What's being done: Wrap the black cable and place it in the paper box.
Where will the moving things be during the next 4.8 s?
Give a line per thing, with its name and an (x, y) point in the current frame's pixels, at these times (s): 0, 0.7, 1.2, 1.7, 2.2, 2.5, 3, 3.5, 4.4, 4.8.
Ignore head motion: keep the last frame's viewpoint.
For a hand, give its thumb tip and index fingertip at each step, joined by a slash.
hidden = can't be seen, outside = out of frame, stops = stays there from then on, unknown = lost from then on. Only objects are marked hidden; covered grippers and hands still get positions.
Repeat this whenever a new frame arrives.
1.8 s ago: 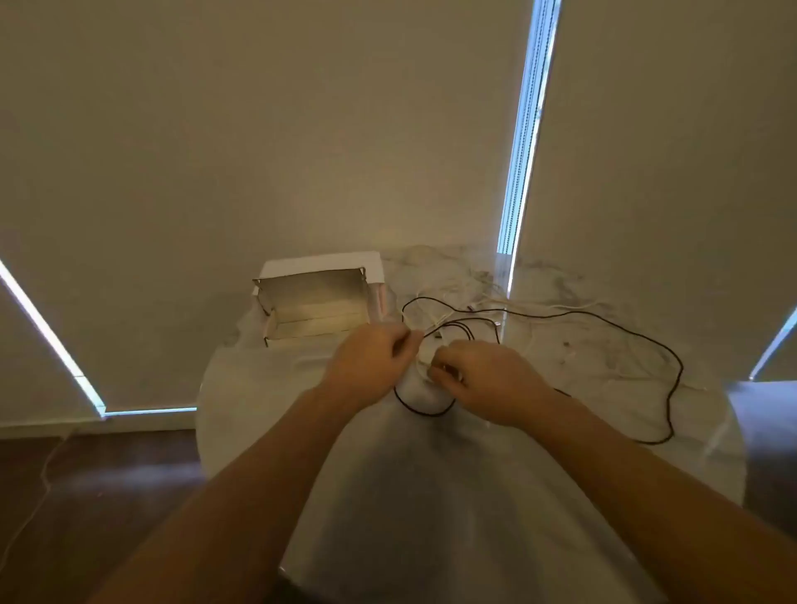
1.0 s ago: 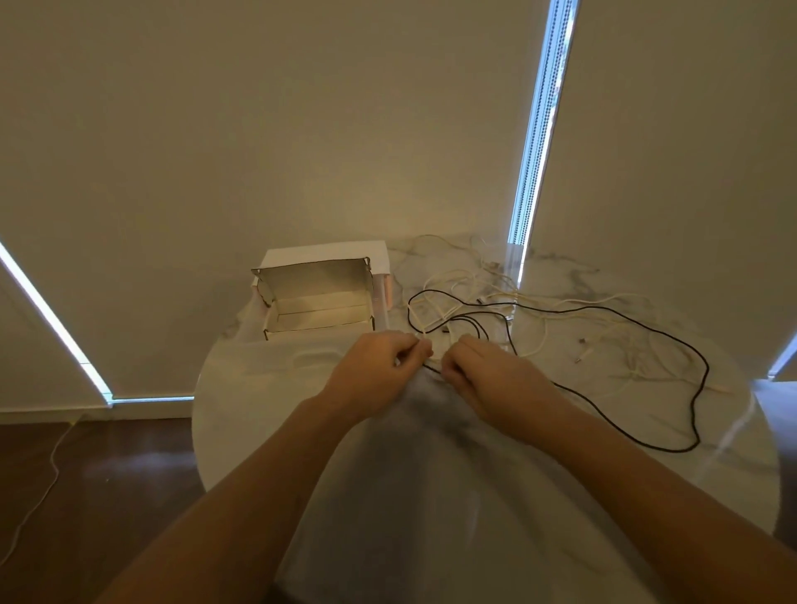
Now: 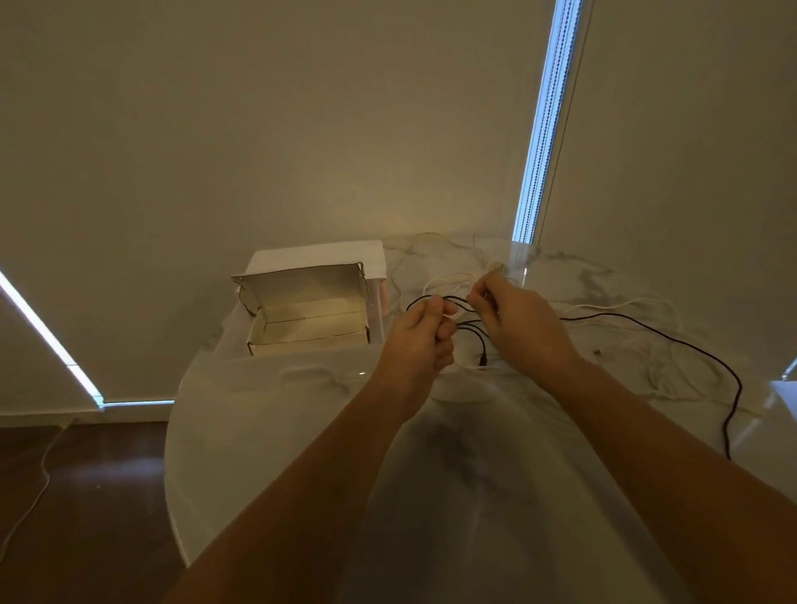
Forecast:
black cable: (573, 319) (555, 314) (547, 311) (531, 374) (539, 380) (477, 316) (498, 316) (454, 310) (428, 298) (402, 293)
left hand: (437, 299)/(459, 313) (416, 276)/(423, 258) (417, 287)/(420, 264) (465, 307)/(492, 297) (463, 318)/(499, 313) (442, 303)/(470, 286) (382, 281)/(389, 270) (440, 305)/(464, 292) (425, 292)/(448, 282) (399, 285)/(408, 274)
right hand: (473, 292)/(478, 300) (450, 324)/(448, 319) (447, 332)/(442, 331) (516, 270)/(509, 267) (524, 270)/(520, 268) (490, 300)/(479, 293) (431, 349)/(418, 348) (473, 299)/(462, 296) (469, 321)/(455, 320) (436, 351)/(426, 356)

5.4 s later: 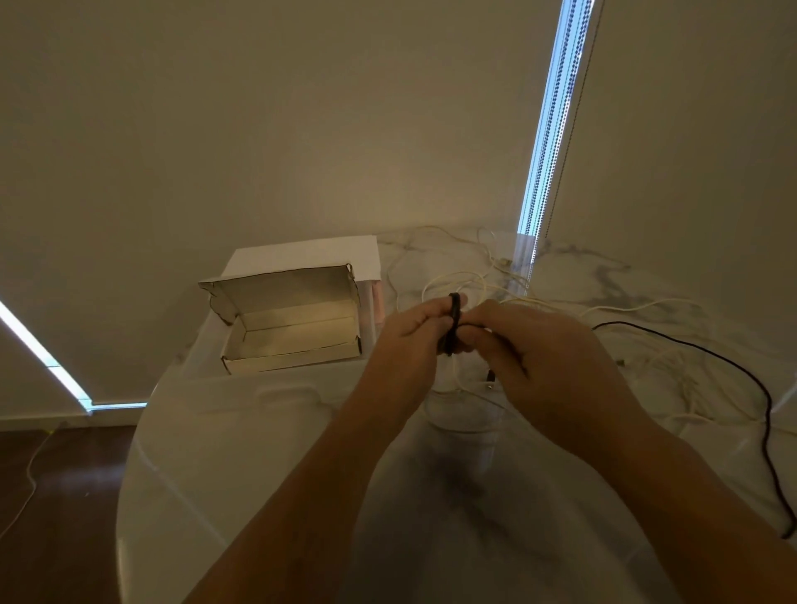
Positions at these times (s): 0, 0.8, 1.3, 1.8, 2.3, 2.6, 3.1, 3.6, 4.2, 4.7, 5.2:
black cable: (452, 325) (473, 331) (416, 303) (404, 304) (465, 328) (475, 335) (465, 322) (416, 303) (445, 319) (469, 342) (474, 340)
left hand: (444, 316)/(473, 303) (452, 327)/(495, 325) (406, 293)/(432, 278) (398, 296)/(412, 281) (448, 320)/(479, 310) (458, 327)/(496, 319) (449, 315)/(491, 307) (408, 296)/(426, 280) (433, 311)/(464, 290) (457, 325)/(495, 333) (471, 318)/(508, 326)
right hand: (468, 327)/(454, 326) (504, 301)/(494, 303) (452, 353)/(442, 354) (424, 382)/(411, 382) (487, 306)/(484, 307) (509, 295)/(503, 297) (502, 303)/(490, 300) (449, 358)/(438, 357) (454, 351)/(448, 356) (496, 311)/(498, 308) (518, 296)/(510, 296)

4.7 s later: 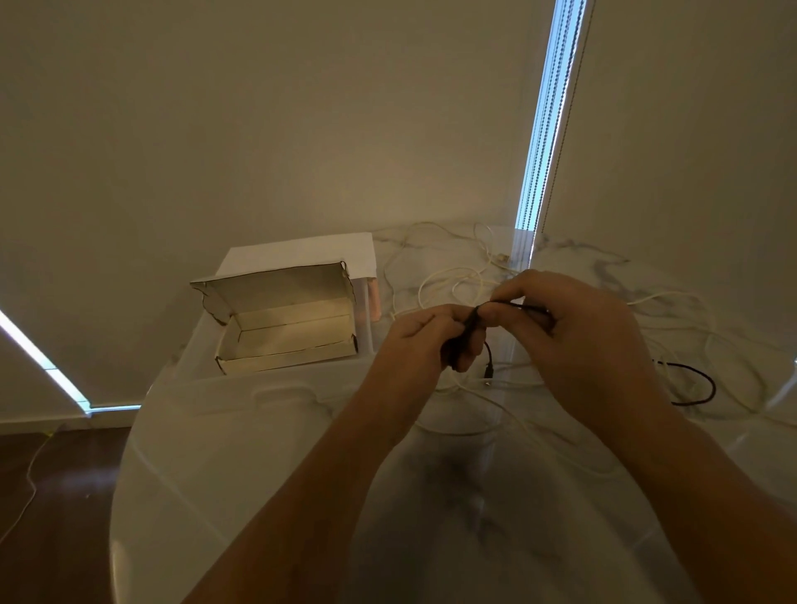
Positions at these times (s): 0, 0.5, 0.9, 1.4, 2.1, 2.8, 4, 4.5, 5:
black cable: (463, 339) (469, 337) (439, 310) (396, 306) (454, 336) (453, 322) (437, 318) (466, 321) (467, 340)
left hand: (452, 322)/(490, 329) (465, 315)/(503, 322) (422, 292)/(451, 289) (384, 286)/(400, 281) (448, 314)/(476, 326) (434, 290)/(472, 300) (429, 303)/(459, 306) (474, 318)/(482, 340) (457, 305)/(479, 335)
right hand: (491, 307)/(493, 304) (513, 291)/(505, 292) (470, 329)/(459, 326) (424, 375)/(405, 353) (472, 314)/(469, 319) (495, 301)/(479, 290) (451, 351)/(437, 351) (480, 337)/(490, 328) (521, 304)/(542, 302)

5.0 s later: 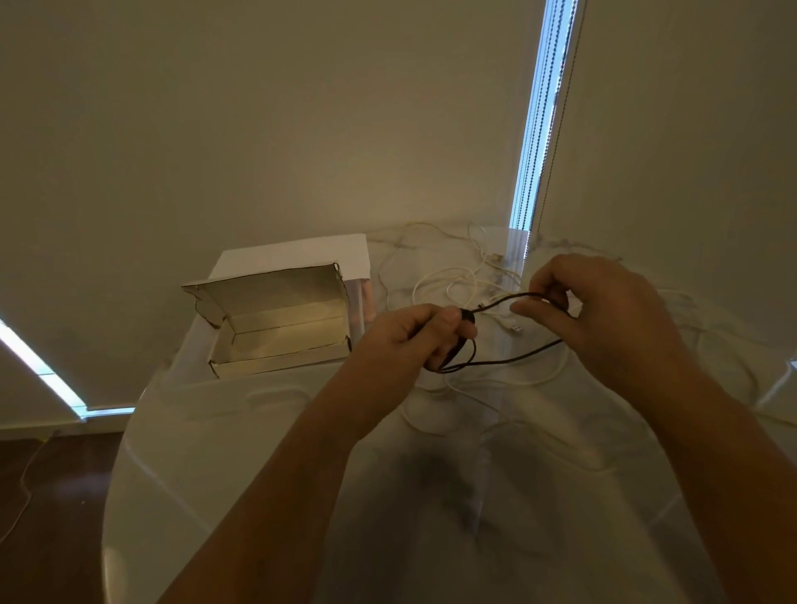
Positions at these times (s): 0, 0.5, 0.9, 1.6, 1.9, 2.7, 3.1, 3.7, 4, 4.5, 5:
black cable: (461, 341) (416, 302) (404, 298) (429, 308) (443, 330) (437, 328) (441, 324) (405, 307) (389, 301) (441, 333) (461, 350)
left hand: (450, 306)/(473, 336) (381, 271)/(403, 275) (371, 277)/(404, 266) (432, 310)/(449, 318) (437, 319)/(459, 336) (421, 291)/(448, 313) (413, 283)/(438, 297) (386, 286)/(406, 276) (378, 287)/(392, 273) (436, 318)/(461, 322) (458, 322)/(490, 342)
right hand: (514, 305)/(535, 302) (469, 336)/(486, 337) (444, 361)/(449, 364) (456, 336)/(458, 334) (470, 320)/(478, 317) (501, 306)/(494, 297) (488, 312)/(474, 331) (443, 352)/(421, 334) (422, 378)/(409, 386) (465, 316)/(453, 320) (491, 296)/(482, 300)

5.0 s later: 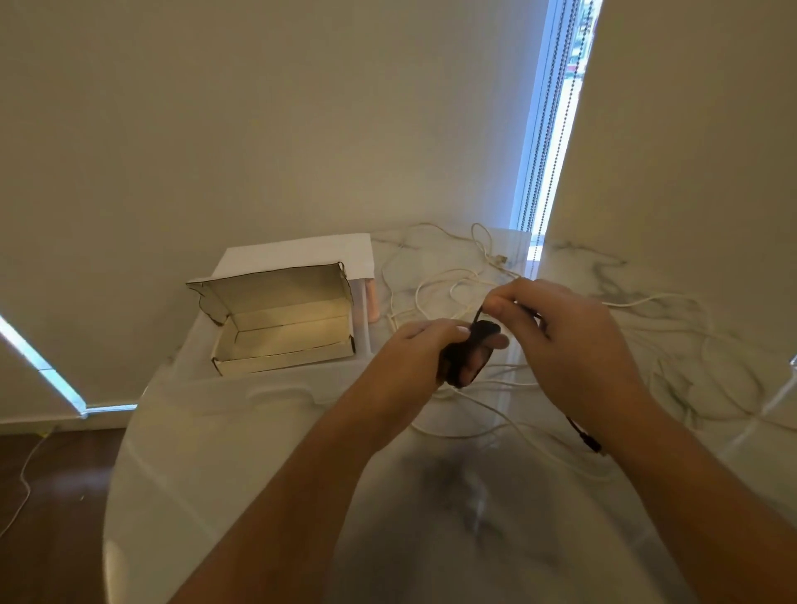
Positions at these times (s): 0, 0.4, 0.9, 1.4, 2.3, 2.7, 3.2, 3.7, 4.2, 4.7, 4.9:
black cable: (466, 351) (478, 343) (482, 344) (483, 337) (415, 303) (405, 296) (478, 320) (475, 323) (471, 327) (435, 315) (442, 320)
left hand: (463, 323)/(495, 344) (466, 314)/(491, 342) (469, 317)/(484, 341) (463, 314)/(478, 315) (382, 288)/(406, 301) (371, 283)/(394, 293) (447, 304)/(476, 316) (445, 303)/(470, 310) (440, 306)/(462, 315) (402, 293)/(425, 309) (409, 296)/(429, 312)
right hand: (496, 298)/(487, 301) (495, 296)/(485, 327) (484, 308)/(491, 327) (490, 299)/(494, 316) (504, 314)/(495, 319) (517, 332)/(518, 335) (510, 302)/(505, 310) (490, 308)/(467, 308) (468, 338)/(461, 306) (515, 302)/(505, 298) (585, 258)/(578, 249)

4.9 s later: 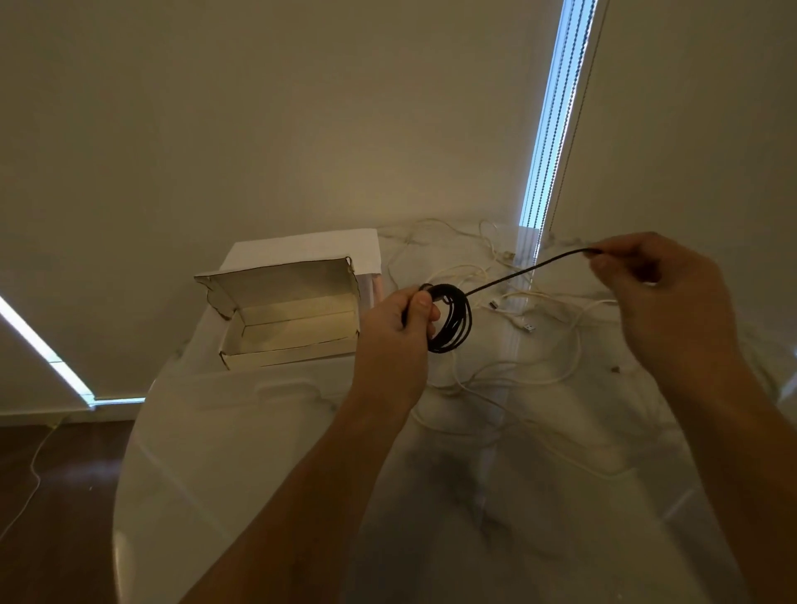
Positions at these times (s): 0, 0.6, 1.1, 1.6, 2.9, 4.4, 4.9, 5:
black cable: (451, 316) (465, 322) (461, 316) (460, 310) (439, 310) (426, 274) (454, 297) (455, 298)
left hand: (417, 291)/(438, 307) (434, 295)/(452, 314) (428, 296)/(446, 307) (428, 296)/(447, 298) (407, 297)/(424, 302) (401, 283)/(412, 261) (429, 301)/(441, 283) (429, 302)/(441, 286)
right hand: (597, 254)/(590, 245) (658, 233)/(651, 223) (686, 233)/(678, 227) (543, 302)/(539, 303) (469, 342)/(465, 330) (499, 349)/(498, 351) (491, 318)/(480, 310) (483, 320)/(470, 309)

